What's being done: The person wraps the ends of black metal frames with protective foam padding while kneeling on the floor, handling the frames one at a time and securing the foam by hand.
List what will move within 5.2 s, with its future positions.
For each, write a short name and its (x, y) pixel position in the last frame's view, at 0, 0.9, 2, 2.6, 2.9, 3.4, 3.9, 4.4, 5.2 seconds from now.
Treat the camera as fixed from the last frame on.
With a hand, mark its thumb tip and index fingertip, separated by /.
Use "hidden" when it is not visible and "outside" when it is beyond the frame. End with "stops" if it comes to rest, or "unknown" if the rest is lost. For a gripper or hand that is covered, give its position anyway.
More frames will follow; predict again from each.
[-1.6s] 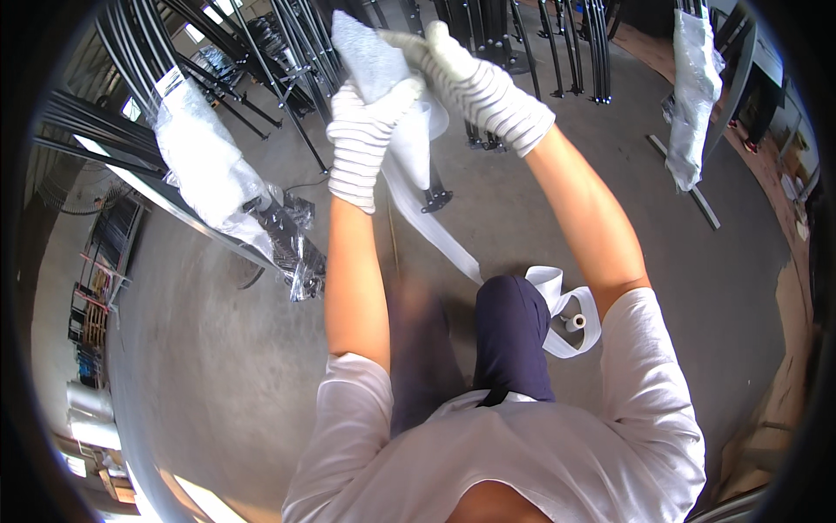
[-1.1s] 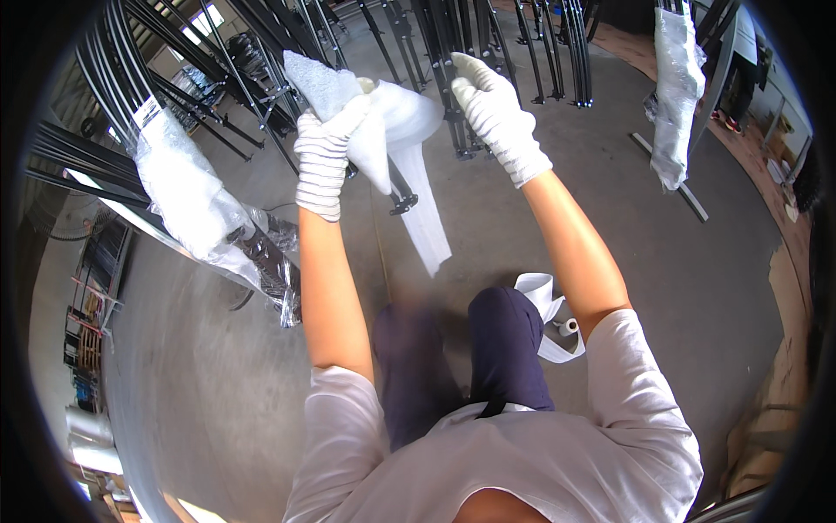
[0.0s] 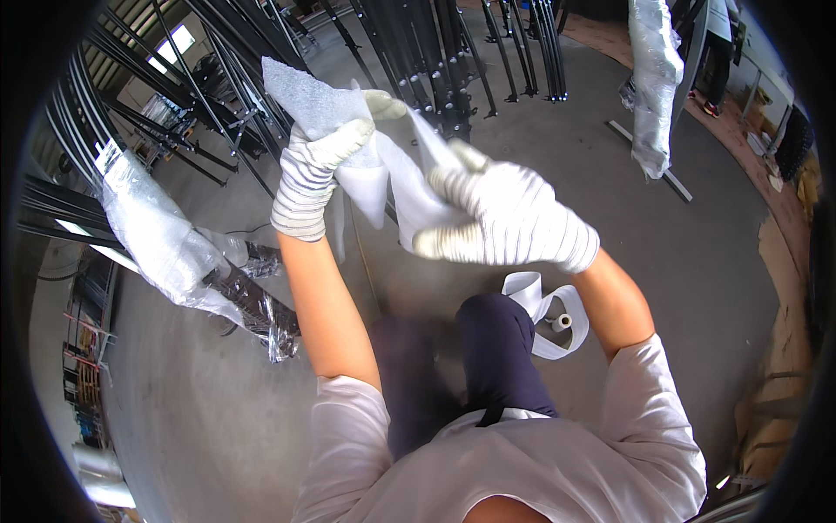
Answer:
white foam strip: (398, 177) (410, 184) (411, 177) (394, 182) (412, 172) (404, 174) (426, 150) (422, 150) (411, 123)
black metal frame bundle: (281, 52) (272, 62) (280, 49) (289, 49) (308, 41) (300, 43) (309, 49) (298, 55) (264, 68)
black metal frame bundle: (425, 59) (425, 59) (425, 59) (425, 59) (425, 59) (425, 59) (442, 52) (434, 52) (375, 53)
left hand: (363, 128)/(375, 100) (346, 129)/(352, 109) (375, 131)/(364, 105) (366, 129)/(370, 112) (381, 116)/(380, 101) (371, 118)/(369, 101) (379, 121)/(381, 105) (368, 129)/(370, 108) (337, 140)/(330, 108)
right hand: (433, 228)/(443, 190) (435, 197)/(455, 123) (419, 162)/(425, 168) (401, 157)/(410, 158) (424, 150)/(434, 156) (419, 148)/(426, 156) (457, 133)/(467, 126) (454, 126)/(449, 119) (416, 77)/(411, 76)

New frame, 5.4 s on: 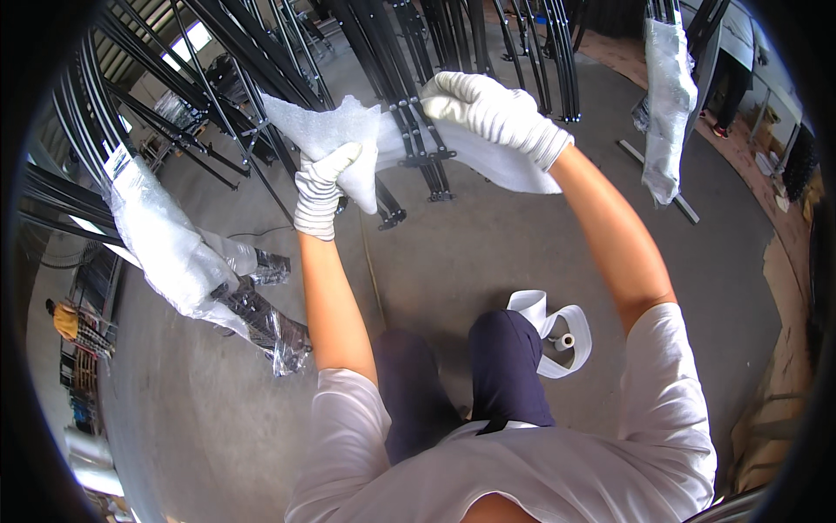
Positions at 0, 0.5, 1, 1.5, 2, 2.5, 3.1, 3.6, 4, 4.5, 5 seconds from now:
white foam strip: (431, 137) (433, 139) (436, 158) (435, 162) (429, 173) (451, 182) (468, 228) (470, 254) (452, 268) (448, 281) (450, 281)
black metal frame bundle: (281, 72) (287, 66) (284, 71) (291, 75) (298, 81) (324, 77) (317, 77) (317, 71) (307, 84) (280, 76) (256, 70)
black metal frame bundle: (392, 72) (399, 66) (385, 89) (372, 105) (359, 114) (358, 112) (355, 116) (350, 116) (330, 121) (317, 114) (313, 116)
left hand: (353, 149)/(343, 117) (365, 142)/(352, 114) (364, 149)/(347, 122) (364, 155)/(352, 127) (367, 151)/(355, 131) (357, 137)/(357, 117) (361, 161)/(354, 130) (357, 153)/(364, 131) (312, 149)/(378, 118) (299, 162)/(327, 122) (314, 130)/(344, 109)
right hand: (428, 107)/(428, 100) (433, 101)/(440, 102) (419, 119)/(420, 107) (419, 145)/(411, 114) (403, 142)/(401, 144) (392, 137)/(387, 141) (404, 180)/(383, 149) (397, 171)/(377, 150) (378, 158)/(372, 140) (376, 179)/(369, 151) (368, 175)/(370, 154)

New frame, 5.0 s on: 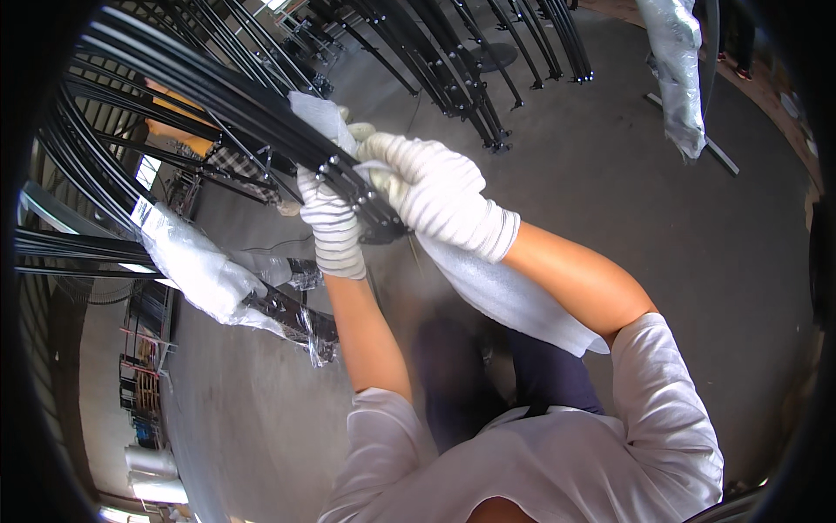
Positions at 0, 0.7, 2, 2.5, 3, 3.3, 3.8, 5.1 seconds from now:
white foam strip: (464, 268) (482, 242) (354, 286) (372, 273) (272, 207) (253, 216) (266, 196) (326, 108)
black metal frame bundle: (242, 105) (275, 109) (270, 105) (279, 101) (297, 83) (294, 87) (304, 96) (237, 119)
black metal frame bundle: (294, 137) (311, 130) hidden hidden hidden hidden hidden hidden
left hand: (309, 145)/(336, 118) (387, 155)/(341, 109) (319, 183)/(308, 153) (310, 190)/(313, 161) (302, 157)/(322, 146) (309, 133)/(283, 148) (306, 166)/(303, 131) (293, 199)/(331, 128)
right hand: (360, 179)/(361, 158) (374, 163)/(368, 135) (325, 184)/(286, 129) (317, 170)/(313, 102) (330, 171)/(335, 103) (323, 170)/(332, 106) (314, 174)/(323, 109) (401, 62)/(401, 55)

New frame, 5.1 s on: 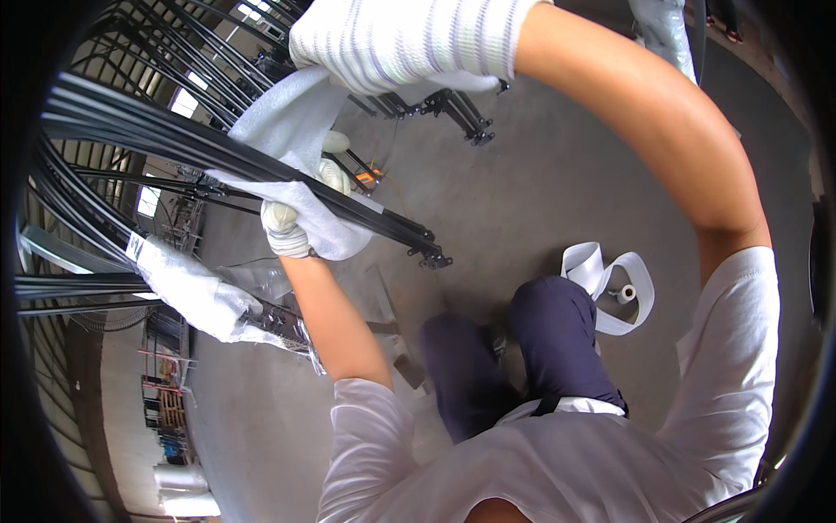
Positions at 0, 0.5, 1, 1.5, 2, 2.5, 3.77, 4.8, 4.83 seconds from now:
white foam strip: (287, 124) (418, 233) (392, 219) (399, 196) (418, 199) (495, 128) (484, 134) (446, 108) (446, 108)
black metal frame bundle: (209, 146) (212, 107) (239, 85) (251, 84) (251, 87) (246, 105) (229, 121) (248, 125) (248, 126)
black metal frame bundle with hinges: (451, 105) (451, 105) (451, 105) (451, 105) (451, 105) (451, 105) (451, 105) (305, 63) (306, 63)
left hand: (271, 217)/(304, 139) (288, 149)/(295, 112) (337, 137)/(326, 92) (335, 147)/(330, 112) (330, 146)/(317, 117) (311, 160)/(302, 127) (303, 176)/(295, 143) (303, 169)/(305, 141) (303, 168)/(304, 140)
right hand: (344, 67)/(348, 59) (332, 207)/(333, 183) (356, 211)/(356, 154) (379, 220)/(378, 156) (398, 229)/(391, 169) (448, 71)/(467, 67) outside (332, 88)/(326, 55) (332, 87)/(327, 53)

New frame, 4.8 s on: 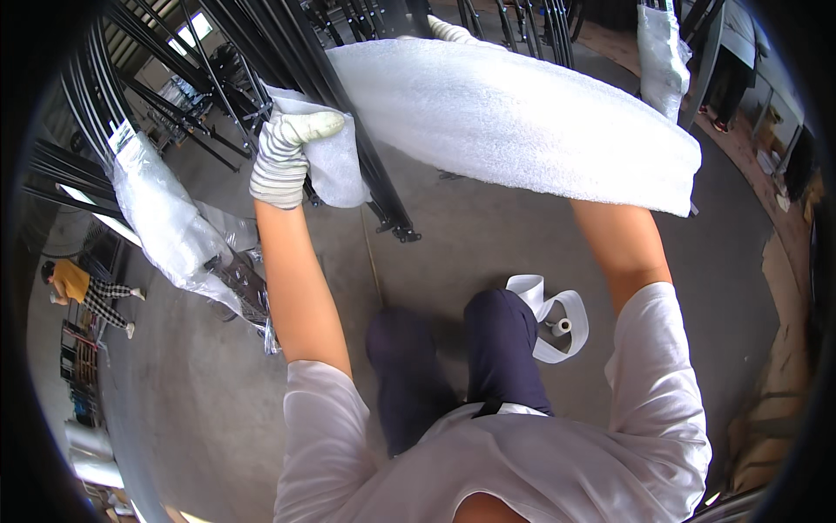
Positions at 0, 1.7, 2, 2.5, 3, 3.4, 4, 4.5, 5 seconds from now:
white foam strip: (477, 118) (523, 123) (511, 105) (542, 130) (578, 151) (510, 236) (553, 156) (569, 128) (568, 110)
black metal frame bundle: (287, 63) (305, 30) (307, 43) (290, 42) (307, 23) (340, 7) (356, 15) (356, 11) (374, 7)
black metal frame bundle with hinges: (405, 24) outside (518, 16) outside outside outside outside outside outside
left hand: (325, 125)/(332, 100) (348, 128)/(346, 90) (349, 116)/(352, 102) (333, 125)/(340, 109) (365, 116)/(368, 104) (399, 105)/(387, 74) (409, 91)/(399, 54) (389, 90)/(409, 65) (393, 62)/(407, 48)
right hand: (394, 58)/(387, 29) (518, 80)/(499, 72) (546, 137)/(514, 121) (459, 256)/(465, 221) (432, 195)/(448, 225) (437, 215)/(446, 232) (451, 193)/(461, 202) (459, 161)/(470, 120) (540, 164)/(547, 107)

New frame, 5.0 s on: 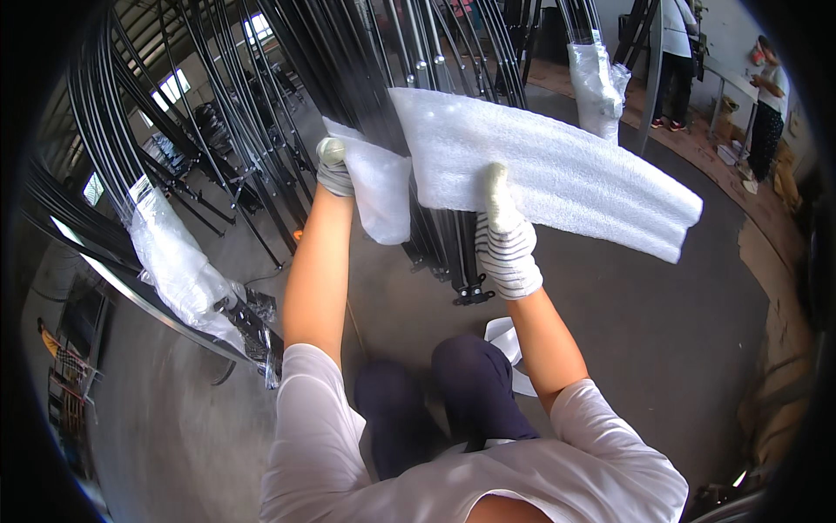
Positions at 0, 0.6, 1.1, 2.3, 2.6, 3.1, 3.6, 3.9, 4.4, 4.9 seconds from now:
white foam strip: (503, 157) (521, 222) (503, 239) (464, 224) (459, 220) (468, 210) (481, 201) (494, 189) (505, 169) (485, 193)
black metal frame bundle: (342, 85) (357, 85) (356, 80) (353, 69) (347, 73) (365, 79) (370, 77) (371, 74) (372, 68) (380, 67)
black metal frame bundle with hinges: (411, 59) (449, 74) (438, 70) (465, 89) (477, 86) (498, 90) (503, 96) (503, 92) (489, 81) (472, 90)
left hand: (360, 133)/(371, 119) (387, 92)/(395, 74) (398, 96)/(418, 80) (480, 88)/(494, 93) (481, 94)/(493, 91) (476, 82)/(489, 87) (479, 65)/(506, 93) (454, 46)/(502, 91) (407, 33)/(491, 72) (445, 55)/(504, 87)
right hand: (485, 206)/(485, 158) (461, 242)/(489, 187) (454, 259)/(462, 232) (473, 226)/(470, 200) (483, 207)/(487, 221) (490, 199)/(495, 203) (505, 181)/(510, 188) (515, 162)/(527, 164) (540, 147)/(546, 154) (508, 179)/(515, 173)

